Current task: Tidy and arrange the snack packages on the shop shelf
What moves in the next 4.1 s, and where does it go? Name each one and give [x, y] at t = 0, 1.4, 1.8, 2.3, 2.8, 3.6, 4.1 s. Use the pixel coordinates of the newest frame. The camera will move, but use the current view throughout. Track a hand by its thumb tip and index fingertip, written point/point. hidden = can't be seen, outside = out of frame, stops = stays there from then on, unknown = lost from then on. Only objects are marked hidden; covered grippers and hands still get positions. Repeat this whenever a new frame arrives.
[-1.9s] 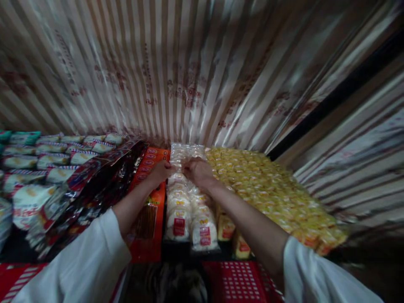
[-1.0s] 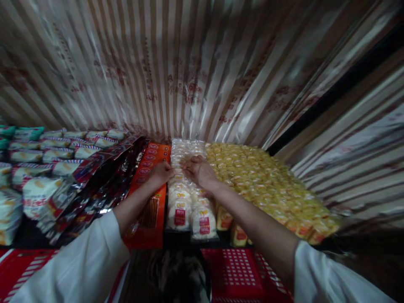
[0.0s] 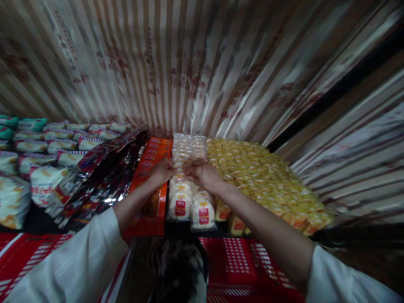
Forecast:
left hand: [175, 171]/[172, 169] [173, 183]/[168, 186] [172, 188]/[169, 191] [173, 188]/[169, 192] [171, 188]/[171, 186] [193, 180]/[196, 182] [193, 143]/[197, 140]
right hand: [186, 176]/[187, 176] [182, 191]/[185, 189] [185, 189]/[186, 185] [187, 180]/[187, 181] unknown

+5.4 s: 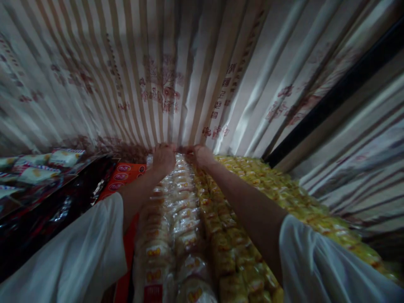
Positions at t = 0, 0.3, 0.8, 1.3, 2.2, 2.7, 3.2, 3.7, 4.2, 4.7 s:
left hand: [173, 154]/[176, 153] [173, 161]/[175, 162] [174, 159]/[173, 161] [174, 159]/[174, 161] [175, 162]/[175, 165] [176, 164]/[174, 166] [174, 166]/[174, 169] [177, 174]/[176, 176] [176, 174]/[175, 176] [177, 183]/[176, 182]
right hand: [188, 155]/[186, 155] [190, 158]/[187, 159] [189, 161]/[187, 161] [189, 165]/[187, 166] [189, 171]/[186, 173] [189, 166]/[190, 168] [190, 176]/[188, 176] [190, 172]/[189, 173] [186, 188]/[189, 186] [188, 181]/[190, 179]

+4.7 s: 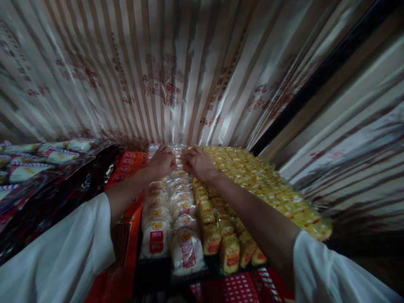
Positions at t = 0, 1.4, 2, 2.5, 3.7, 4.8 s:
left hand: [175, 166]/[174, 166] [180, 173]/[174, 169] [179, 180]/[174, 169] [179, 178]/[175, 170] [177, 192]/[173, 191] [178, 207]/[178, 200]
right hand: [185, 165]/[186, 164] [184, 175]/[185, 175] [187, 176]/[188, 177] [187, 183]/[189, 186] [186, 188]/[186, 189] [188, 200]/[188, 197]

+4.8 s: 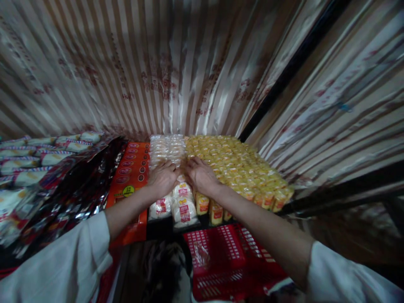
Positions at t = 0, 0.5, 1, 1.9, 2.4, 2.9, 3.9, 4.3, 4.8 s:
left hand: [178, 181]/[177, 177] [179, 178]/[179, 175] [177, 238]/[184, 223] [179, 224]/[184, 221] [180, 219]/[185, 209] [178, 226]/[187, 213] [166, 213]/[161, 197] [169, 211]/[164, 197] [155, 196]/[149, 183]
right hand: [186, 175]/[186, 174] [183, 192]/[185, 192] [181, 195]/[182, 193] [182, 195]/[182, 194] [180, 188]/[176, 187] [176, 224]/[172, 206] [185, 220]/[183, 202] [175, 213]/[180, 196] [168, 206]/[163, 189]

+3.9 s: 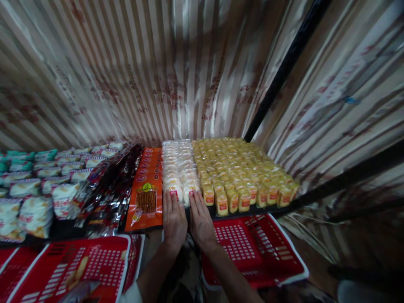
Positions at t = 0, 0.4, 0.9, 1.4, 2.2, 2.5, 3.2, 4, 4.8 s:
left hand: [178, 205]/[174, 192] [181, 203]/[177, 192] [169, 191]/[164, 181] [175, 178]/[168, 173] [191, 215]/[200, 204] [215, 224]/[221, 211] [209, 216]/[211, 201] [211, 222]/[223, 209] [213, 222]/[223, 208]
right hand: [195, 212]/[192, 195] [187, 205]/[189, 191] [180, 200]/[175, 185] [180, 202]/[179, 185] [217, 227]/[215, 211] [217, 228]/[219, 211] [219, 223]/[220, 207] [224, 227]/[221, 208] [239, 227]/[242, 207]

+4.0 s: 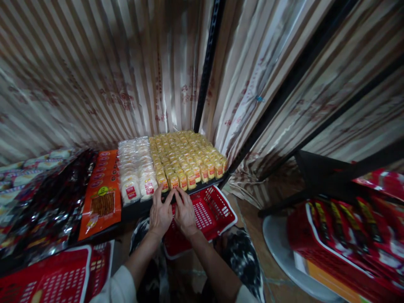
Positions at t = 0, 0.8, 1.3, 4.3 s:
left hand: [166, 204]/[174, 190] [167, 204]/[174, 190] [168, 203]/[174, 190] outside
right hand: [177, 205]/[173, 190] [188, 201]/[187, 185] [189, 196]/[188, 180] outside

